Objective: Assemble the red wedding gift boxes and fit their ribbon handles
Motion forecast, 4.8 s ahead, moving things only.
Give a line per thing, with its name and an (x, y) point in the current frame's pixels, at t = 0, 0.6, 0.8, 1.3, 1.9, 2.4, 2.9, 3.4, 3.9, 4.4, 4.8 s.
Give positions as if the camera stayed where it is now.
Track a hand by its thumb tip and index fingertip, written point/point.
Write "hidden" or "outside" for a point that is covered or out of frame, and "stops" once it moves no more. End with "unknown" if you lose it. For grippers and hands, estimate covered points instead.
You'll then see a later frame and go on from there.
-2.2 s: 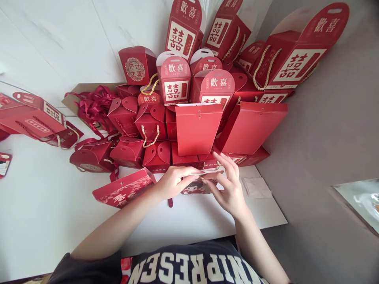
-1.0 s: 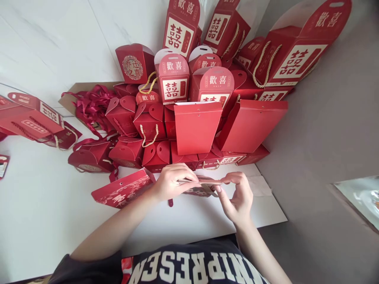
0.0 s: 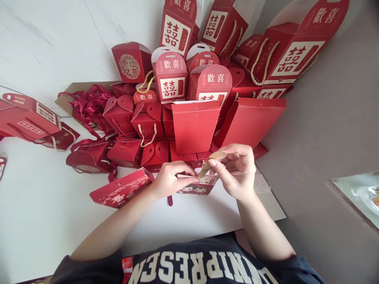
red and white cartoon couple gift box: (198, 185) (200, 193) (198, 195) (197, 195) (198, 194) (197, 196) (199, 206) (200, 186) (196, 187) stops
gold strap handle: (210, 161) (206, 174) (203, 175) (206, 181) (216, 190) (215, 195) (208, 203) (201, 170) (196, 168) (199, 166) (202, 167)
left hand: (198, 179)/(196, 178) (198, 189)/(197, 187) (196, 188)/(195, 184) (198, 186)/(197, 183) (201, 192)/(201, 189) (200, 191)/(200, 189) (202, 198)/(196, 192) (198, 176)/(203, 180) (196, 177)/(197, 179) (195, 174)/(191, 182) (196, 177)/(196, 182)
right hand: (213, 162)/(222, 155) (214, 163)/(204, 154) (207, 166)/(200, 172) (202, 181)/(198, 181) (207, 188)/(201, 186) (213, 186)/(202, 188) (205, 198)/(204, 196) (207, 177)/(206, 178) (202, 175)/(204, 169) (206, 177)/(205, 176) (203, 179)/(202, 180)

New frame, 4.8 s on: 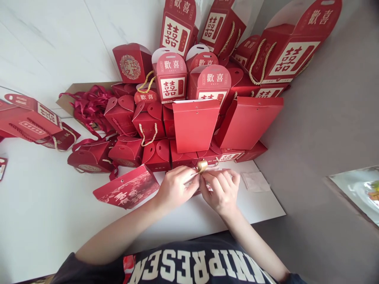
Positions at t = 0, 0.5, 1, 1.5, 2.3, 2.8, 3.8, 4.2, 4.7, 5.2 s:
red and white cartoon couple gift box: (198, 183) (198, 183) (194, 185) (197, 186) (194, 187) (195, 186) (192, 189) stops
left hand: (197, 175)/(197, 180) (195, 172)/(196, 175) (195, 174)/(196, 175) (195, 176)/(194, 180) (194, 173)/(192, 178) (194, 173)/(190, 180) (199, 181)/(202, 172) (195, 178)/(202, 174) (195, 175)/(192, 182) (198, 177)/(202, 172)
right hand: (204, 177)/(202, 178) (206, 177)/(203, 176) (203, 173)/(204, 175) (204, 173)/(204, 175) (203, 172)/(202, 174) (202, 174)/(203, 176) (199, 175)/(194, 174) (199, 175)/(196, 172) (199, 175)/(198, 172) (202, 178)/(194, 173)

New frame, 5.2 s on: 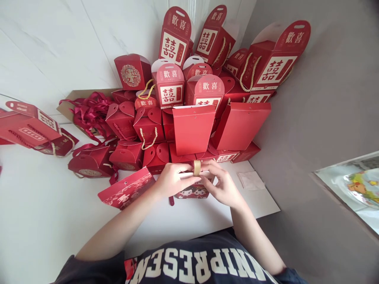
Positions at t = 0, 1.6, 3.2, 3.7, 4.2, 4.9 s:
red and white cartoon couple gift box: (193, 188) (196, 188) hidden outside outside outside
gold strap handle: (197, 168) (200, 167) hidden outside outside outside
red floral gift box: (127, 188) (127, 188) (127, 188) (127, 188) (127, 188) (137, 197)
right hand: (202, 177)/(194, 173) (203, 171)/(201, 174) (209, 184)/(209, 189) (208, 185)/(208, 189) (209, 184)/(209, 188) (173, 199)/(163, 190)

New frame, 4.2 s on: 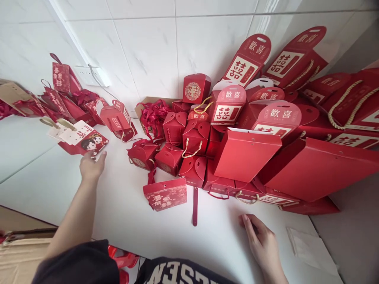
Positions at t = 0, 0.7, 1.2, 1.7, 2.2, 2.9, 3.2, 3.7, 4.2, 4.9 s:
red floral gift box: (166, 194) (175, 200) (172, 201) (169, 198) (188, 199) (218, 201) stops
red strap handle: (195, 206) (195, 206) (195, 206) (196, 197) (216, 209) (226, 193) (226, 172) (213, 188) (205, 197) (232, 194)
left hand: (108, 151)/(101, 152) (166, 211)/(184, 210) (163, 205)/(162, 196) (160, 194)/(160, 181) (178, 190)/(183, 184) (212, 166)/(220, 157) (222, 171)/(228, 168) (220, 169)/(224, 166) (220, 171)/(225, 170) (226, 184)/(233, 183)
right hand: (244, 217)/(241, 222) (205, 219)/(198, 204) (209, 213)/(198, 204) (200, 208)/(196, 202) (225, 210)/(218, 210) (235, 175)/(233, 180) (225, 174)/(226, 175) (233, 173)/(225, 169) (230, 170)/(227, 171) (236, 184)/(235, 184)

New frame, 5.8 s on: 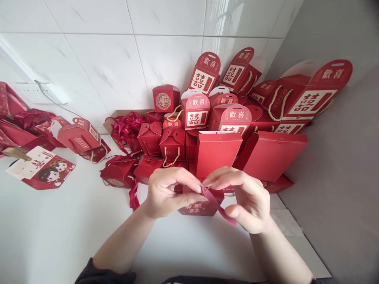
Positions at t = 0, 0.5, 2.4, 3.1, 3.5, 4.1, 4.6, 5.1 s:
red floral gift box: (199, 205) (199, 205) (199, 204) (201, 205) (200, 207) (201, 207) (203, 211) (204, 212)
red strap handle: (218, 205) (208, 190) (229, 234) (237, 222) (226, 224) (228, 210) (211, 176) (204, 184)
left hand: (207, 198)/(200, 194) (207, 198)/(200, 191) (203, 205)/(195, 179) (199, 193)/(203, 190) (200, 195)/(205, 194) (202, 197)/(206, 196) (207, 199)/(199, 202) (205, 201)/(205, 199)
right hand: (221, 214)/(214, 190) (214, 193)/(207, 195) (211, 205)/(204, 205) (214, 200)/(212, 200) (215, 200)/(209, 203) (209, 197)/(210, 197) (202, 195)/(209, 198) (218, 187)/(209, 177)

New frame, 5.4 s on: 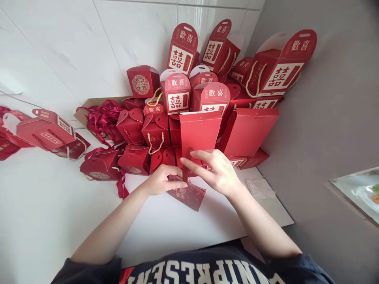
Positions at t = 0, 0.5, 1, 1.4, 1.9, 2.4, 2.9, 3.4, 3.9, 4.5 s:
red floral gift box: (188, 193) (189, 197) (190, 196) (190, 197) (190, 200) (199, 206) (186, 165) (175, 168) (181, 168) (184, 174)
red strap handle: (185, 171) (186, 177) (185, 177) (187, 179) (185, 185) (192, 184) (181, 135) (183, 130) (183, 136) (182, 140)
left hand: (187, 185)/(188, 184) (187, 188)/(183, 183) (187, 187)/(183, 183) (187, 190)/(184, 185) (189, 192)/(183, 185) (193, 189)/(194, 162) (181, 151)/(185, 147) (174, 147)/(176, 152) (175, 151)/(174, 159) (179, 154)/(175, 164)
right hand: (197, 165)/(182, 162) (191, 175)/(188, 177) (192, 177)/(187, 183) (190, 184)/(189, 183) (190, 188)/(188, 188) (199, 187)/(199, 189) (190, 145)/(189, 147) (183, 143)/(181, 154) (192, 142)/(190, 141) (194, 142)/(192, 139)

